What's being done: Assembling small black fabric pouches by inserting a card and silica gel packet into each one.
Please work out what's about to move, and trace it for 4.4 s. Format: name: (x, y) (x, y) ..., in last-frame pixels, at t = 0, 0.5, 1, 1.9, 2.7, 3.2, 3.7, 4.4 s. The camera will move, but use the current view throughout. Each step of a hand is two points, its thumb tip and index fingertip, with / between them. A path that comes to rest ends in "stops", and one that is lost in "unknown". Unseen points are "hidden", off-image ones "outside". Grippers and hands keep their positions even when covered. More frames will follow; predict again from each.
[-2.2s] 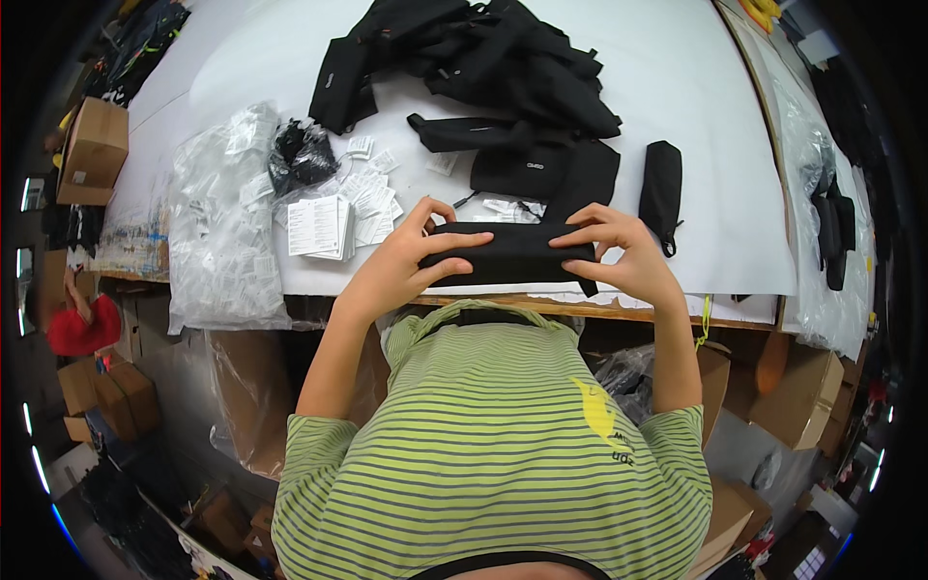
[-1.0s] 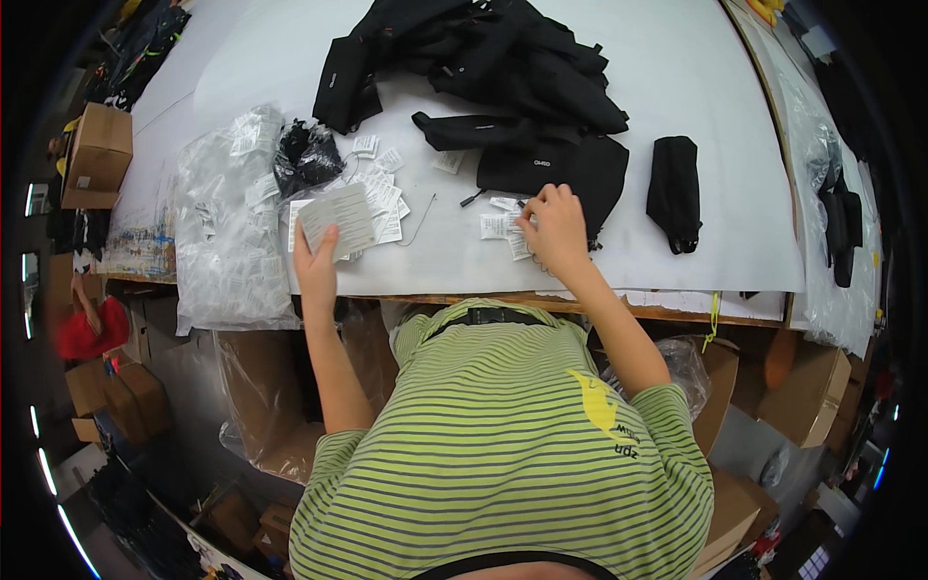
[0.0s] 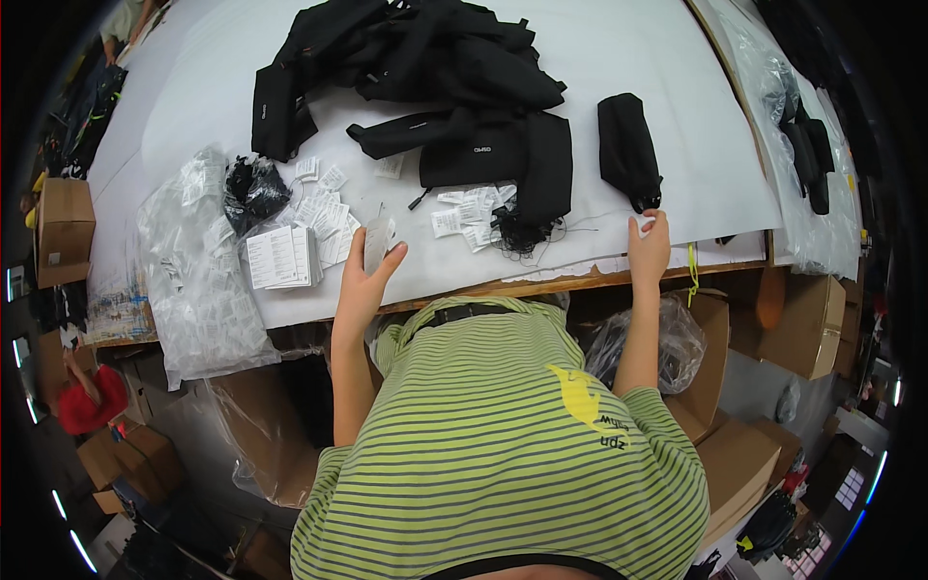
black fabric pouch: (410, 133) (410, 133) (410, 133) (410, 133) (410, 133) (410, 133) (417, 146) (416, 207)
printed card tag: (380, 244) (392, 245) (401, 243) (416, 235) (453, 270) (456, 253) (463, 268) hidden
thin black tag string: hidden hidden (563, 218) (507, 203) (466, 227) hidden hidden hidden
left hand: (403, 246)/(382, 228) (415, 250)/(388, 230) (424, 247)/(405, 228) (444, 243)/(430, 225) (442, 249)/(440, 250) (438, 219)/(439, 221) (355, 161)/(352, 151) (438, 258)/(442, 245)
right hand: (634, 219)/(643, 219) (580, 241)/(586, 236) (582, 209)/(581, 200) (525, 201)/(530, 196) (470, 234)/(475, 224) (456, 233)/(461, 233) (468, 256)/(472, 256) (455, 262)/(456, 255)

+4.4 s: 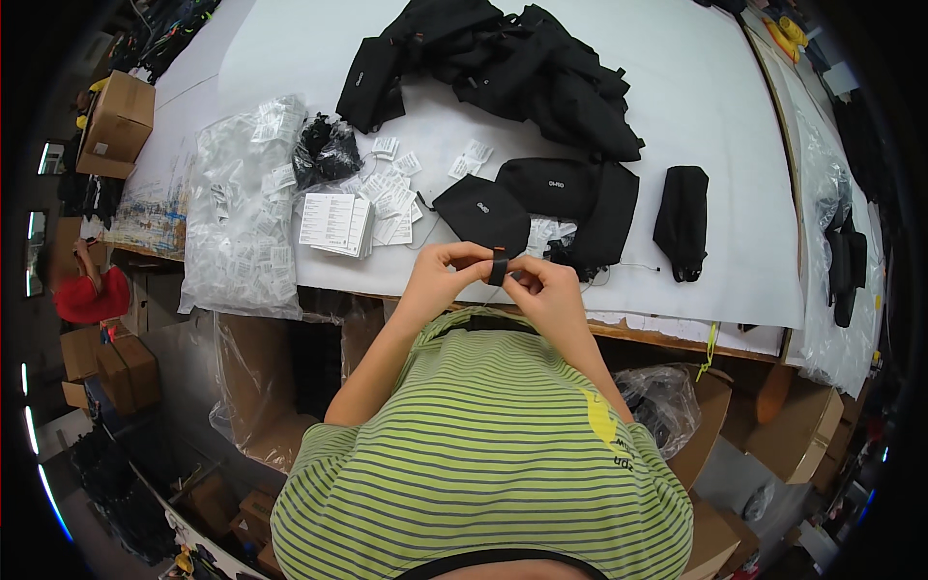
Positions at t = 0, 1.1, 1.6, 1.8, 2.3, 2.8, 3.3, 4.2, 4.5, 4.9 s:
black fabric pouch: (483, 215) (477, 219) (477, 219) (471, 225) (501, 249) (491, 258) (497, 277) (487, 309) (489, 310) (501, 298)
printed card tag: hidden hidden (526, 293) (527, 296) (532, 304) (537, 312) (574, 276) (630, 220) (607, 203) (507, 237)
thin black tag string: hidden (520, 264) hidden hidden hidden hidden hidden (600, 282) (595, 267) hidden
left hand: (490, 267)/(497, 257) (512, 272)/(506, 273) (512, 293)/(501, 291) (532, 330)/(522, 322) (491, 270)/(495, 249) (486, 278)/(489, 264) (475, 304)/(474, 280) (467, 321)/(459, 309) (470, 324)/(461, 315) (482, 309)/(478, 292)
right hand: (505, 276)/(507, 270) (527, 266)/(524, 266) (511, 259)/(516, 256) (476, 265)/(482, 236) (542, 254)/(542, 245) (537, 268)/(536, 259) (562, 294)/(545, 258) (636, 211)/(620, 217) (612, 193)/(588, 204) (522, 246)/(538, 252)

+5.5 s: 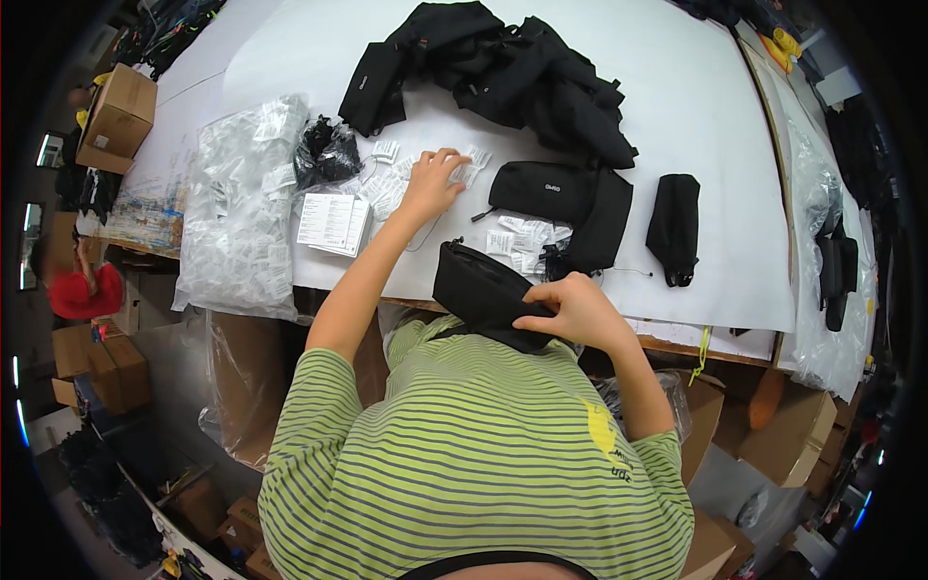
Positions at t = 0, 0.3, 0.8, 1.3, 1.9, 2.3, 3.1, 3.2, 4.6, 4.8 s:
black fabric pouch: (490, 293) (504, 259) (469, 205) (504, 250) (514, 268) (501, 257) (499, 222) (504, 229) (716, 225) (705, 231)
white silica gel packet: (463, 174) (487, 178) hidden hidden hidden hidden hidden hidden hidden hidden
left hand: (462, 182)/(464, 161) (480, 184)/(473, 172) (467, 210)/(472, 195) (509, 241)/(507, 222) (516, 254)/(521, 237) (514, 176)/(522, 182) (453, 159)/(478, 172) (446, 169)/(476, 182) (331, 221)/(295, 206) (330, 221)/(292, 208)
right hand: (520, 326)/(528, 308) (538, 294)/(543, 284) (515, 257)/(530, 249) (556, 206)/(569, 178) (569, 205)/(573, 205) (540, 218)/(544, 210) (531, 281)/(495, 251) (553, 261)/(515, 231) (701, 265)/(714, 245) (692, 270)/(702, 251)

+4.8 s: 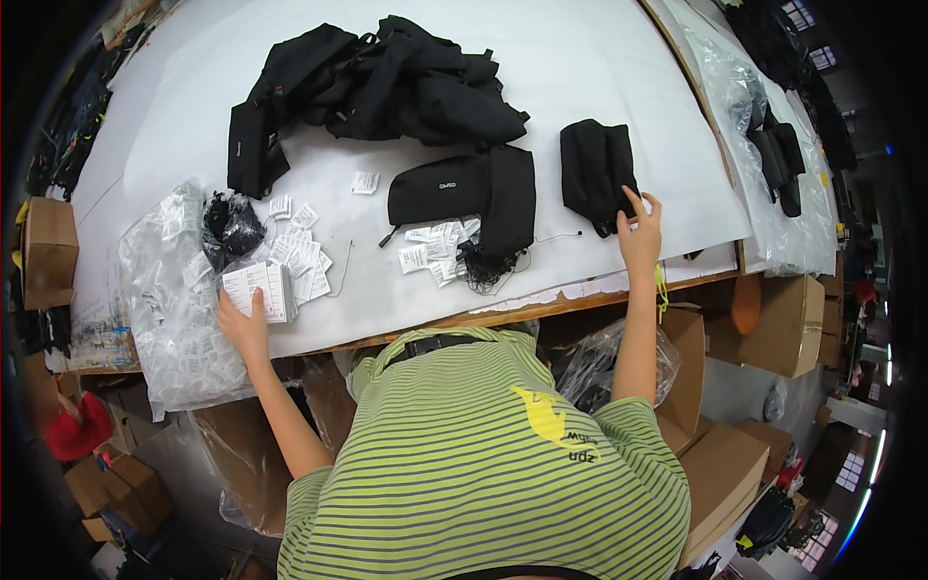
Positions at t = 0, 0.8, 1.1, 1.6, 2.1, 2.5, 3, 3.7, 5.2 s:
black fabric pouch: (438, 191) (438, 191) (438, 191) (438, 191) (438, 191) (438, 191) (438, 191) (391, 92) (381, 240)
printed card tag: (254, 291) (263, 293) (378, 280) (411, 294) (411, 299) (432, 321) (449, 309) (461, 267) hidden
thin black tag string: (560, 235) (537, 240) (507, 265) (442, 278) (436, 275) hidden hidden hidden hidden
left hand: (257, 291)/(220, 290) (256, 284)/(247, 289) (406, 291)/(373, 259) (425, 291)/(415, 283) (423, 300)/(419, 291) (428, 297)/(436, 299) (434, 266)/(434, 272) (418, 90)/(406, 87) (414, 300)/(405, 290)
right hand: (622, 211)/(627, 189) (539, 242)/(538, 247) (515, 251)/(500, 268) (445, 285)/(449, 298) (441, 282)/(450, 283) (459, 295)/(467, 290) (452, 278)/(453, 279) (484, 255)/(481, 265) (436, 287)/(435, 281)

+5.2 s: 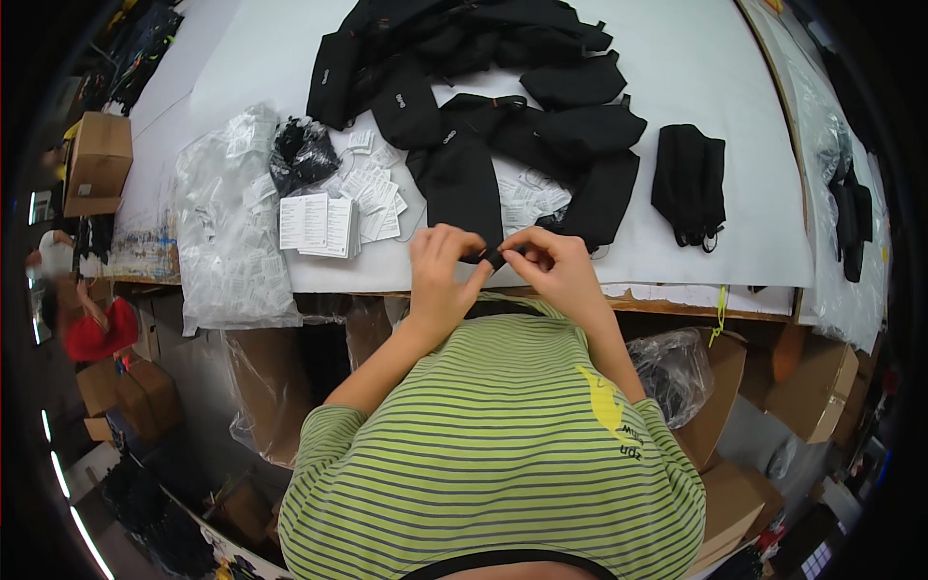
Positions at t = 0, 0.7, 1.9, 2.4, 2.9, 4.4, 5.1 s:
black fabric pouch: (464, 196) (444, 204) (455, 208) (455, 208) (455, 208) (488, 276) (492, 269)
printed card tag: hidden hidden (492, 257) (545, 266) (510, 316) (507, 371) (507, 371)
left hand: (487, 264)/(482, 252) (436, 255)/(433, 249) (488, 276)/(481, 268) (523, 299)/(521, 288) (496, 251)/(508, 225) (463, 297)/(469, 278) (477, 306)/(473, 295)
right hand: (513, 256)/(512, 249) (508, 258)/(514, 246) (494, 261)/(507, 270) (521, 208)/(518, 213) (505, 228)/(505, 190) (504, 274)/(498, 259) (499, 257)/(497, 252)

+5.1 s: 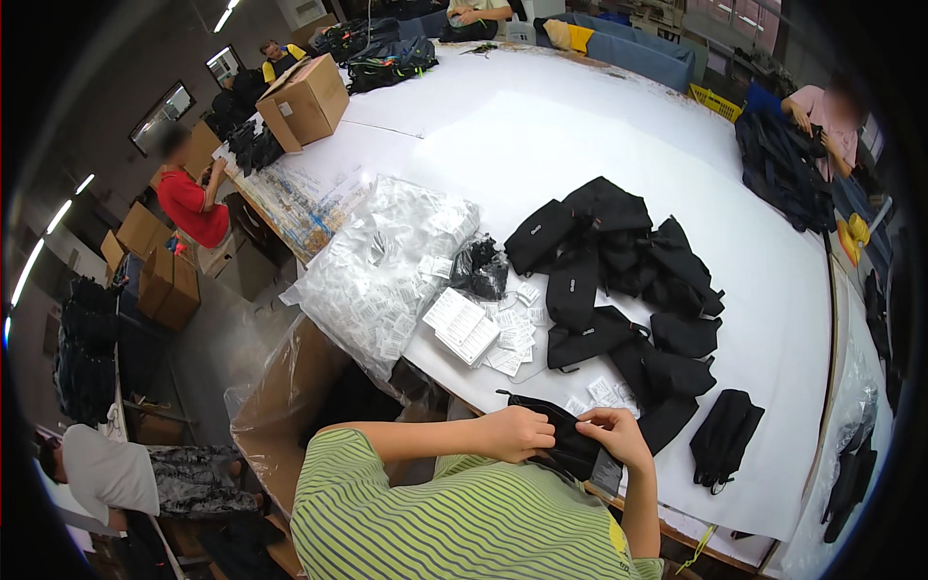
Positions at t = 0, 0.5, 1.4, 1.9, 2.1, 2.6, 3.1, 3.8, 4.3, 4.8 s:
black fabric pouch: (558, 438) (559, 437) (530, 440) (576, 453) (575, 453) (573, 455) (564, 448) (572, 421) (586, 407) (580, 373)
printed card tag: (608, 471) (624, 480) (651, 495) (675, 392) (657, 374) (621, 412) hidden hidden hidden hidden
left hand: (541, 455)/(545, 445) (544, 442)/(549, 430) (524, 444)/(526, 433) (555, 468)/(567, 446) (559, 470)/(568, 451) (562, 454)/(568, 435) (557, 441)/(559, 431) (499, 318)/(496, 306) (587, 376)/(586, 361) (581, 375)/(583, 366)
right hand: (577, 429)/(575, 426) (574, 428)/(572, 427) (626, 503)/(622, 475) (684, 394)/(673, 380) (663, 384)/(651, 375) (604, 427)/(608, 431) (578, 453)/(583, 449) (592, 450)/(599, 438) (600, 429)/(606, 420) (624, 415)/(617, 426)

